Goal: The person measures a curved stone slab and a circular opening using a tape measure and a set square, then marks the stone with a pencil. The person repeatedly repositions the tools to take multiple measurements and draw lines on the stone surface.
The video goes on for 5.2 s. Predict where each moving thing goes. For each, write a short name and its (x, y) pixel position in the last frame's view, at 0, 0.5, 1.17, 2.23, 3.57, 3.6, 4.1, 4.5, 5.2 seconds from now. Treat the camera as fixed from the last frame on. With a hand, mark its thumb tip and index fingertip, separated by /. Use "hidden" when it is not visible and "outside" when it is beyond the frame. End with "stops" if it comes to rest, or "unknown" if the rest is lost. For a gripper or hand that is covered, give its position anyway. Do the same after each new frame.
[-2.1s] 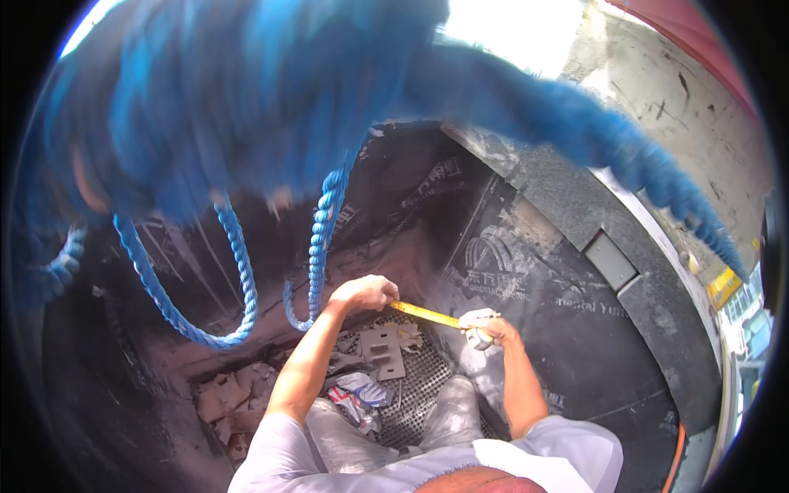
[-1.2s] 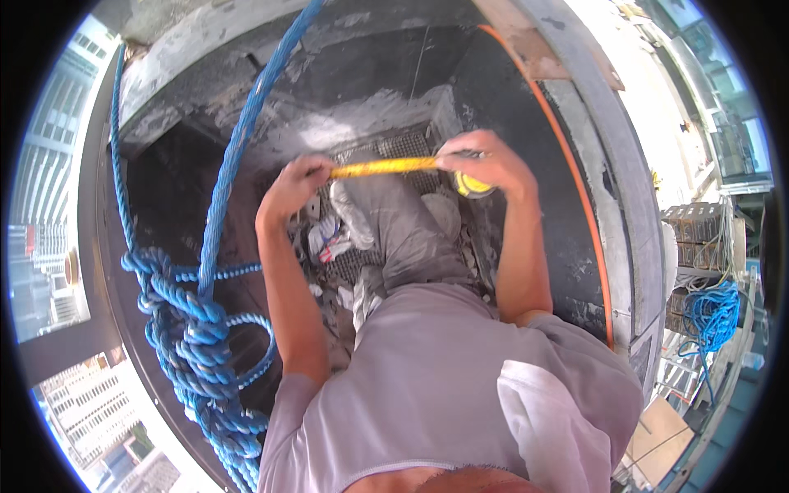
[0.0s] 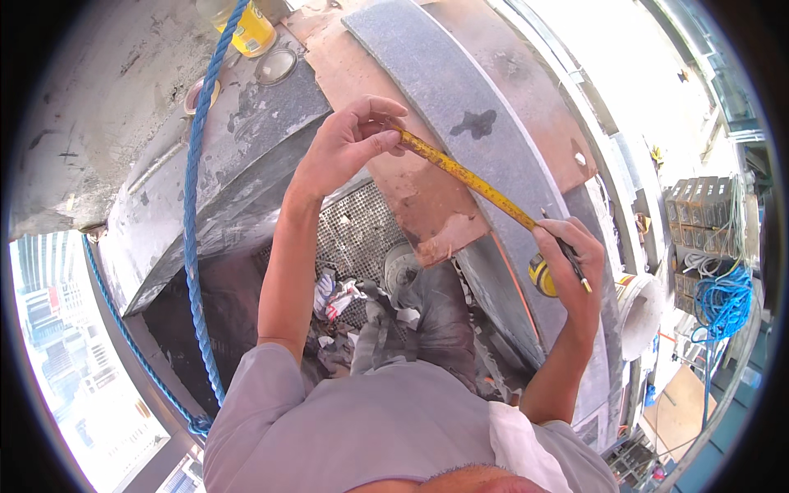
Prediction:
yellow tape measure: (496, 200) (451, 148) (396, 83) (426, 81) (434, 89) stops
black pencil: (571, 259) (495, 218) (476, 65) (496, 73) (504, 82) (504, 81) (504, 82) (521, 80) (476, 51)
left hand: (397, 135)/(403, 109) (452, 168)/(469, 170) (356, 99)/(357, 102) (395, 97)/(390, 112) (412, 92)/(393, 117) stops
right hand: (542, 233)/(541, 226) (467, 182)/(464, 182) (461, 48)/(466, 46) (477, 57)/(475, 56) (480, 72)/(481, 69) (480, 71)/(481, 68) (479, 72)/(481, 71) (503, 57)/(495, 60) (451, 55)/(448, 58)

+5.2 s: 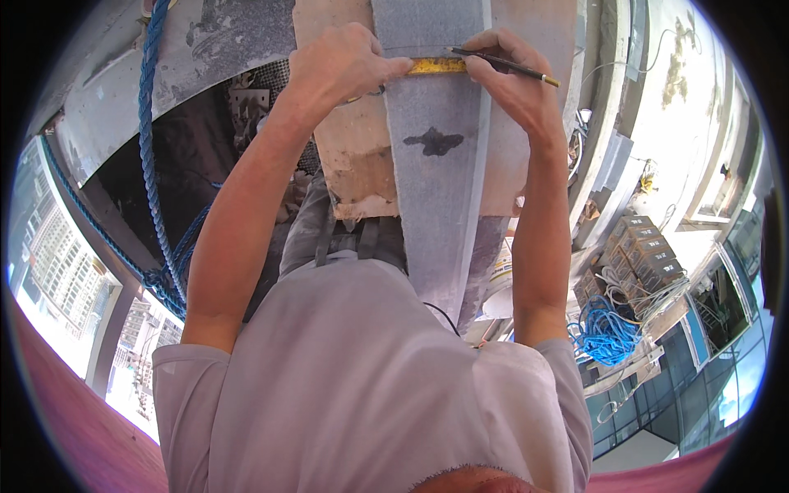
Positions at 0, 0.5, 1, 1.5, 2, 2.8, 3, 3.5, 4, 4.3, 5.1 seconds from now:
yellow tape measure: (425, 67) (427, 66) (425, 66) (426, 67) (426, 66) (434, 67) (433, 67) (431, 39) (432, 43) (428, 45) (433, 40)
black pencil: (505, 65) (509, 52) (508, 53) (510, 53) (510, 53) (503, 106) (501, 101) (503, 79) stops
left hand: (405, 67)/(368, 76) (404, 68)/(370, 76) (408, 67)/(372, 77) (402, 69)/(369, 77) (404, 67)/(371, 77) (403, 68)/(368, 82) (402, 68)/(370, 72) (400, 42)/(359, 50) (395, 45)/(351, 59) (393, 46)/(355, 60) (396, 41)/(350, 54)
right hand: (472, 54)/(471, 48) (470, 54)/(472, 51) (470, 54)/(472, 51) (470, 53)/(472, 52) (469, 53)/(473, 52) (498, 76)/(506, 64) (496, 72)/(504, 61) (494, 45)/(506, 42) stops

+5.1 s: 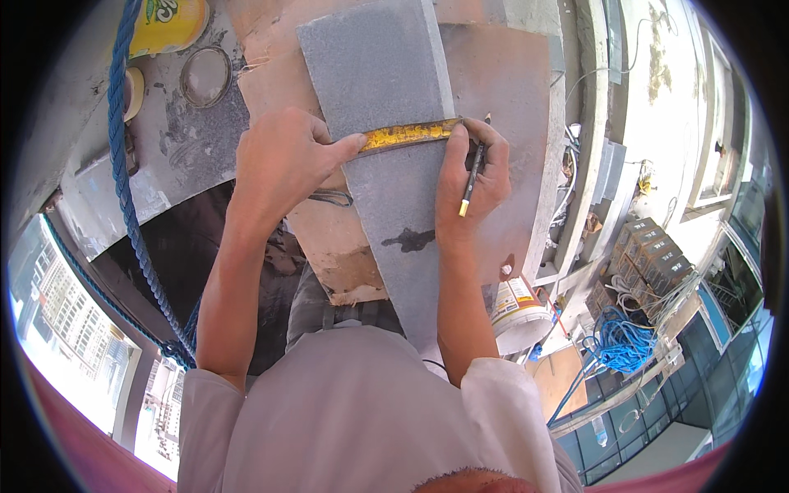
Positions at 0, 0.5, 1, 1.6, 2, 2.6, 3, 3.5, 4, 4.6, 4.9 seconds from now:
yellow tape measure: (394, 136) (393, 136) (393, 136) (376, 145) (375, 143) (374, 145) (378, 144) (292, 133) (196, 162) (242, 86) (231, 147)
black pencil: (475, 168) (473, 167) (472, 168) (483, 124) (473, 106) (475, 107) (524, 127) (480, 265) (479, 259) (473, 328) (448, 384)
left hand: (357, 144)/(315, 162) (359, 144)/(308, 162) (357, 146)/(311, 165) (361, 132)/(320, 143) (361, 127)/(320, 137) (363, 132)/(321, 141) (364, 131)/(320, 138) (322, 115)/(302, 119) (269, 86)/(217, 59) (255, 47)/(228, 20) (258, 83)/(237, 48)
right hand: (462, 129)/(471, 124) (459, 133)/(465, 125) (464, 131)/(465, 124) (429, 111)/(428, 99) (415, 112)/(421, 105) (419, 114)/(422, 101) (479, 105)/(468, 93) (489, 247)/(495, 236) (491, 244)/(498, 236) (481, 321)/(490, 321) (439, 382)/(442, 384)

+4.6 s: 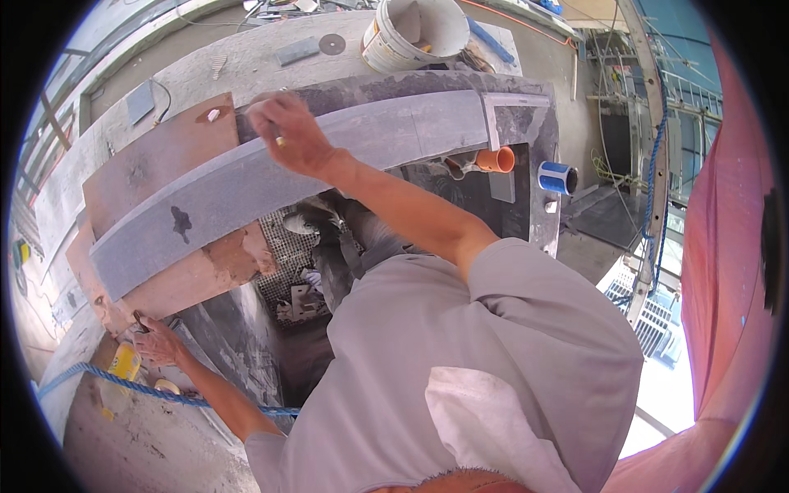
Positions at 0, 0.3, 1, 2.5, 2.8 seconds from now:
black pencil: (274, 128) (505, 109) (509, 114) (244, 220) (249, 220)
white L-shaped set square: (496, 104) (496, 104) (495, 100) (164, 238) (161, 239)
left hand: (143, 318)/(136, 333) (151, 316)/(141, 328) (185, 292)/(167, 293) (144, 251)/(113, 276) (151, 252)/(117, 279)
right hand: (258, 126)/(253, 117) (498, 122)/(508, 117) (494, 125)/(502, 115) (239, 238)/(253, 247) (244, 237)/(261, 244)

